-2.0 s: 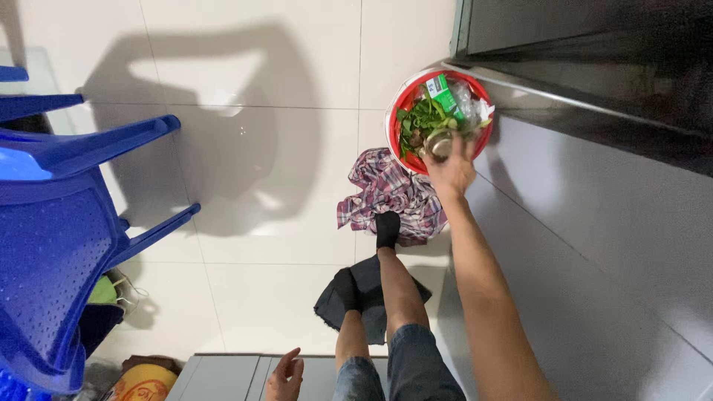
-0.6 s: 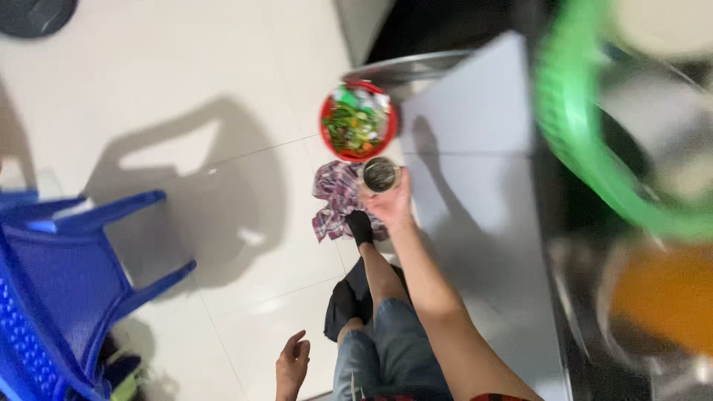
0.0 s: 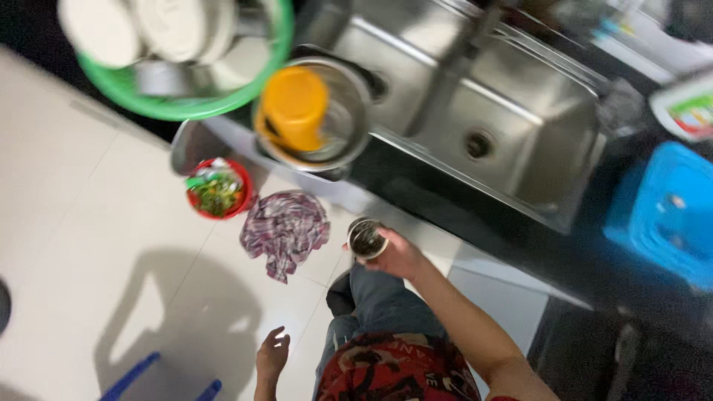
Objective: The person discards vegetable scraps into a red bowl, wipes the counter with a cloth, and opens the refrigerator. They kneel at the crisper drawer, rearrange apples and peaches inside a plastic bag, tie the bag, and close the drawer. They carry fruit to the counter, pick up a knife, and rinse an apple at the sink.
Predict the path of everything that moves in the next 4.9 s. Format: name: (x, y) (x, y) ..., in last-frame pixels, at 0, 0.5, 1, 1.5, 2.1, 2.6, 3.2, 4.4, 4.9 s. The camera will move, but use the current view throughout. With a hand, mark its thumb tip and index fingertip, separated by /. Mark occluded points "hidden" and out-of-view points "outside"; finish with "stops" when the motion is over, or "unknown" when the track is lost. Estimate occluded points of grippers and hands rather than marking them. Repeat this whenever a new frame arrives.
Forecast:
round metal sink strainer: (367, 237) (501, 149) (484, 144) (500, 144) stops
gray dishcloth: (619, 108) (619, 108) (619, 108) (619, 108) (619, 108) (619, 108) (619, 108) hidden (522, 121)
left hand: (291, 325)/(283, 316) (330, 291)/(323, 282) (361, 271)/(352, 262) (379, 250)/(372, 250) (449, 186)/(448, 182) (446, 153)/(443, 150) (520, 95)/(529, 111) (501, 119)/(498, 117) (512, 126)/(507, 126)
right hand: (377, 226)/(354, 229) (508, 143)/(512, 143) (484, 144)/(497, 140) (487, 81)/(511, 49) (492, 99)/(477, 105) (480, 121)/(467, 124) (510, 107)/(501, 115) (447, 163)/(441, 137) (516, 134)/(525, 119)

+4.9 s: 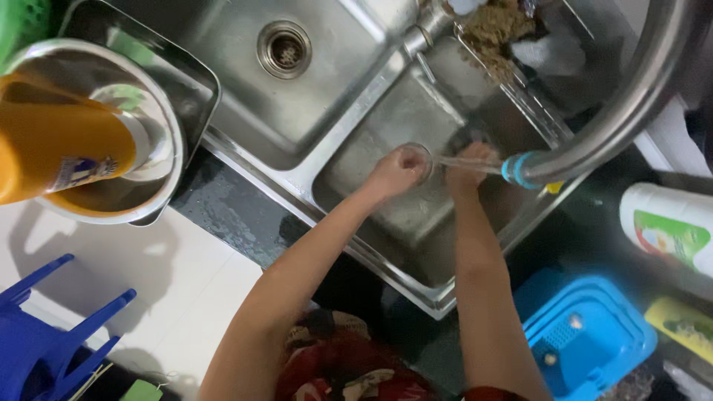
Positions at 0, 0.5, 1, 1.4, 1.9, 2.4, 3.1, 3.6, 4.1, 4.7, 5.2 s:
gray dishcloth: (466, 141) (394, 208) (362, 249) (425, 271) (405, 164) hidden hidden (491, 217) (392, 182) (397, 171) (410, 150)
left hand: (432, 160)/(431, 153) (439, 149)/(433, 144) (437, 153)/(436, 154) (439, 163)/(442, 156) (417, 141)/(421, 130) (447, 143)/(449, 136) (446, 160)/(456, 151) (451, 151)/(446, 150) (425, 112)/(434, 107) (420, 131)/(410, 137) (422, 138)/(434, 152)
right hand: (454, 155)/(473, 136) (333, 201)/(336, 177) (365, 265)/(371, 247) (432, 280)/(439, 269) (409, 137)/(402, 131) (471, 96)/(470, 69) (515, 150)/(533, 138) (477, 229)/(487, 230) (388, 185)/(408, 174) (395, 164)/(421, 155) (430, 146)/(418, 141)

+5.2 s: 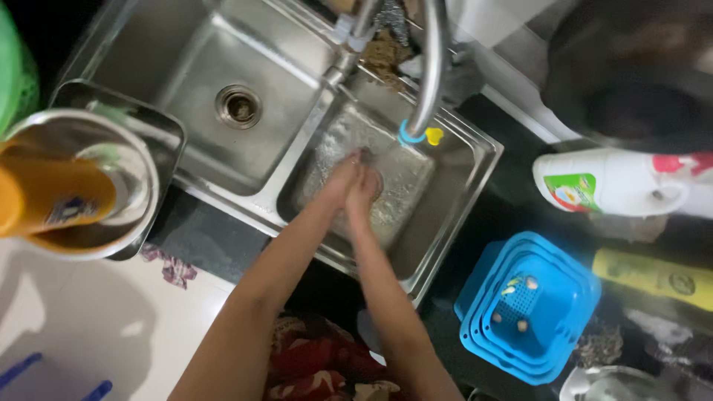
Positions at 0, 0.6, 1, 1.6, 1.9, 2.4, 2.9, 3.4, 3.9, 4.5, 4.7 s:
gray dishcloth: (363, 157) (364, 150) (373, 149) (363, 153) (357, 156) (362, 185) (376, 194) (386, 190) (367, 204) (346, 217) (343, 216)
left hand: (368, 141)/(380, 152) (371, 135)/(380, 143) (369, 138)/(376, 150) (324, 117)/(349, 112) (351, 78)/(363, 96) (359, 92)/(365, 88) (328, 191)/(335, 184) (339, 219)/(343, 209) (346, 210)/(351, 203) (323, 196)/(316, 188) (312, 179)/(311, 179)
right hand: (372, 140)/(364, 142) (371, 136)/(375, 133) (381, 123)/(368, 124) (354, 125)/(344, 123) (348, 115)/(343, 113) (350, 157)/(345, 159) (374, 161)/(374, 180) (378, 165)/(381, 183) (386, 168)/(353, 173) (358, 236)/(365, 207) (375, 248)/(379, 231)

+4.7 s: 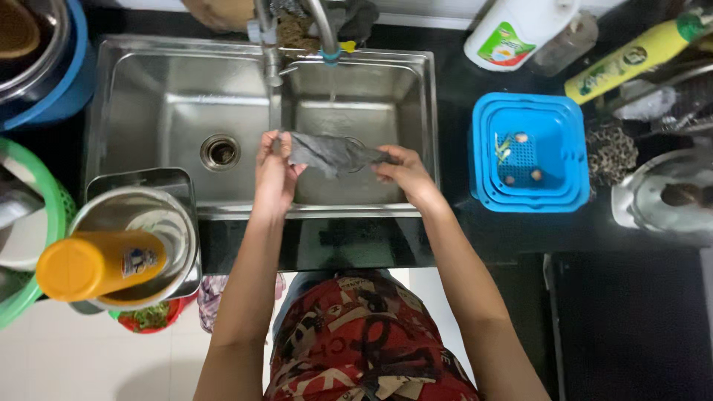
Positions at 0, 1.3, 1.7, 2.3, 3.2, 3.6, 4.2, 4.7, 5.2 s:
gray dishcloth: (332, 154) outside hidden hidden hidden hidden hidden hidden hidden
left hand: (289, 133)/(288, 135) outside (254, 100)/(244, 89) unknown
right hand: (374, 168)/(370, 154) outside (361, 112)/(353, 93) (402, 251)/(412, 245) outside outside outside outside outside

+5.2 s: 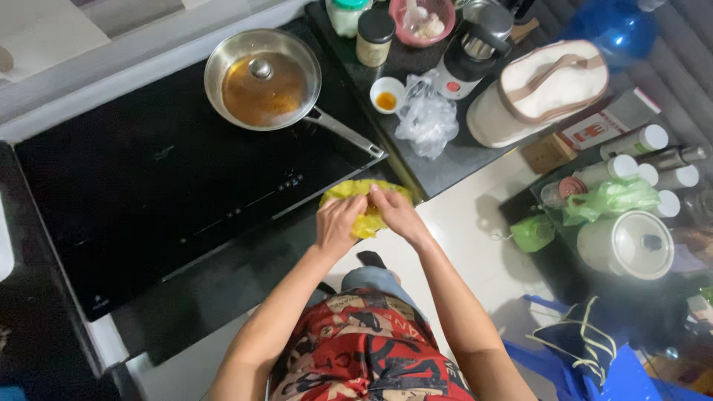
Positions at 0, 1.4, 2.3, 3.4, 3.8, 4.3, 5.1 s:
yellow plastic bag: (365, 207) (365, 199) (322, 176) stops
clear crumpled plastic bag: (424, 115) (417, 131) (304, 254) outside outside outside outside
left hand: (373, 215)/(365, 205) (365, 204)/(359, 194) (322, 266)/(318, 265) outside outside outside outside
right hand: (372, 186)/(366, 208) (417, 154)/(425, 132) (306, 250)/(279, 236) outside outside outside outside

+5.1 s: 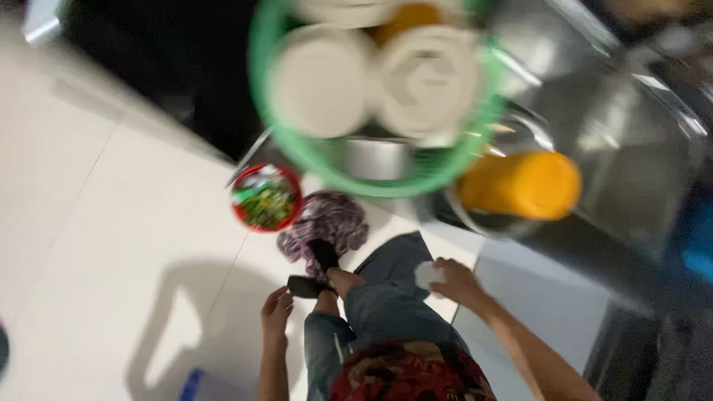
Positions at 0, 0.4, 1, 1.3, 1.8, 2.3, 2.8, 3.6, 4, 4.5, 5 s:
clear crumpled plastic bag: (429, 275) (566, 247) (630, 211) (584, 174) hidden hidden hidden hidden hidden hidden hidden
dark refrigerator door: (191, 139) (191, 139) (191, 139) (191, 139) (191, 139) (191, 139) (79, 7) outside outside (71, 323) (162, 324)
left hand: (288, 287)/(288, 279) (308, 275)/(306, 265) (284, 285)/(278, 275) (250, 292)/(242, 282) (132, 296)/(120, 288) outside outside outside outside outside outside/(3, 98)
right hand: (428, 284)/(432, 262) (539, 267)/(590, 243) (604, 221)/(626, 211) (590, 185)/(613, 173) (387, 211)/(398, 206) (25, 157)/(14, 136) outside outside outside unknown

